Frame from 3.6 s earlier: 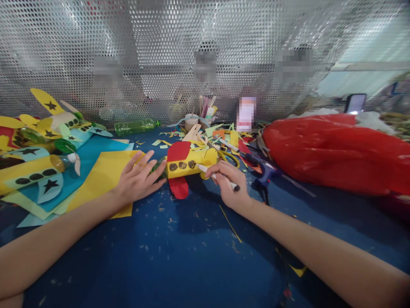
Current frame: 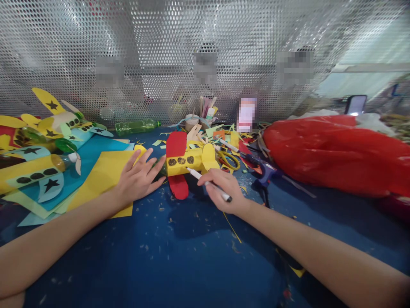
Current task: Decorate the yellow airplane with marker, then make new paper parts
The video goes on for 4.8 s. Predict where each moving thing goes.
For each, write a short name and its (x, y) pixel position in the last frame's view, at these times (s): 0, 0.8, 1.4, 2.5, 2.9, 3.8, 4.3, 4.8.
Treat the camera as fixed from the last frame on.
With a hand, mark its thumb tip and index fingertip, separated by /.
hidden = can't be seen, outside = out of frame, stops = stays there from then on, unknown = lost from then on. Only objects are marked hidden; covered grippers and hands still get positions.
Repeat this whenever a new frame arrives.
yellow bottle airplane with red wings: (184, 162) (182, 159) (182, 160) (186, 142) (183, 157) (182, 157) (182, 159) (181, 160)
white marker with black end: (209, 184) (202, 194) (202, 197) (203, 200) (211, 181) (219, 170) (213, 173) (209, 176)
left hand: (163, 177)/(168, 157) (180, 137)/(181, 139) (202, 153)/(221, 134) (174, 132)/(167, 129) (162, 167)/(150, 147) (187, 178)/(192, 174) (189, 197)/(192, 186) (189, 198)/(194, 186)
right hand: (207, 183)/(200, 186) (197, 196)/(191, 196) (197, 199)/(191, 199) (198, 203)/(192, 202) (203, 178)/(202, 184) (215, 162)/(213, 170) (207, 168)/(207, 171) (198, 170)/(205, 174)

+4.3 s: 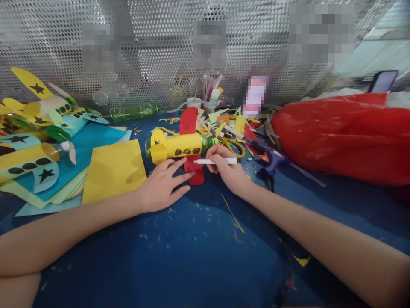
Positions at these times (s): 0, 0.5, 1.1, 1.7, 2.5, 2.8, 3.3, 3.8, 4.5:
right hand: (209, 156)/(209, 159) (200, 158)/(207, 163) (210, 156)/(216, 163) (202, 161)/(211, 167) (202, 157)/(209, 163) (208, 157)/(215, 164) (208, 158)/(215, 165) (200, 159)/(206, 164) (204, 159)/(206, 161)

